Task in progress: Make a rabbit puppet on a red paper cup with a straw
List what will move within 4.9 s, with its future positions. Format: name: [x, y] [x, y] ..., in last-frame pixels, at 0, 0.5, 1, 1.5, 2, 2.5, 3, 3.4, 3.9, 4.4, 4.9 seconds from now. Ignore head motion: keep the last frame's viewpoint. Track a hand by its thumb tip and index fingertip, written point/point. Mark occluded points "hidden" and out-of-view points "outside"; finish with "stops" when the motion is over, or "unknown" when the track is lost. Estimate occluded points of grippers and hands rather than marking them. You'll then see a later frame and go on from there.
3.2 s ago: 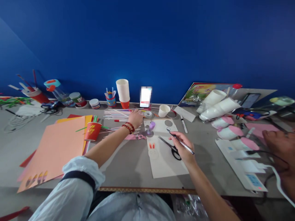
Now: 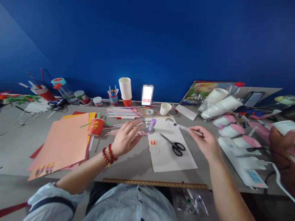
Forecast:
white marker with black tip: [188, 130] [171, 152] [177, 150] [169, 148] [169, 153] [168, 149] [165, 148] stops
left hand: [141, 136]/[145, 126] [156, 156]/[152, 157] [149, 165]/[142, 162] [150, 170]/[152, 159] stops
right hand: [189, 130]/[188, 130] [155, 149]/[158, 156] [167, 146]/[168, 149] [160, 146]/[161, 147] [161, 149]/[158, 146] [161, 147]/[162, 148] [158, 148]/[159, 153] stops

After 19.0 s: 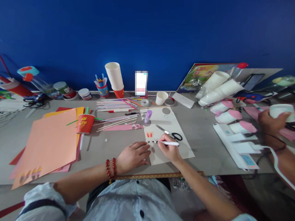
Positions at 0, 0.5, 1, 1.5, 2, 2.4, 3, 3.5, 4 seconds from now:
white marker with black tip: [168, 143] [168, 143] [168, 143] [168, 143] [168, 143] [168, 143] [169, 143] [175, 142] [175, 153]
right hand: [159, 141]/[161, 145] [160, 141]/[162, 144] [160, 141]/[162, 144] [160, 141]/[162, 144] [160, 140]/[162, 144] [160, 141]/[162, 144] [161, 140]/[163, 145] [165, 136]/[167, 136] [164, 150]/[165, 152]

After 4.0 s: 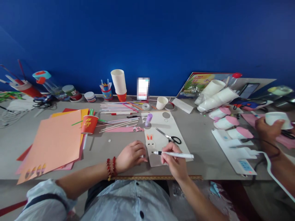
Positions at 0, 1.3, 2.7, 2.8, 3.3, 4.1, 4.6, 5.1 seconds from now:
black gel pen with clear barrel: [127, 117] [127, 117] [164, 168] [165, 168] [174, 165] [172, 168] [172, 143] [164, 143]
black pen cap: [135, 117] [135, 117] [145, 160] [147, 161] [153, 165] [150, 169] [147, 155] [149, 154]
left hand: [149, 162]/[146, 157] [124, 114]/[119, 116] [146, 164]/[147, 161] [147, 165]/[146, 163] [153, 162]/[147, 170] [150, 162]/[143, 173] [145, 154]/[146, 154] [148, 154]/[150, 151]
right hand: [163, 151]/[165, 154] [160, 143]/[161, 139] [148, 158]/[147, 159] [149, 159]/[149, 164] [157, 158]/[158, 169] [156, 159]/[156, 170] [159, 141]/[159, 141] [154, 142]/[155, 144]

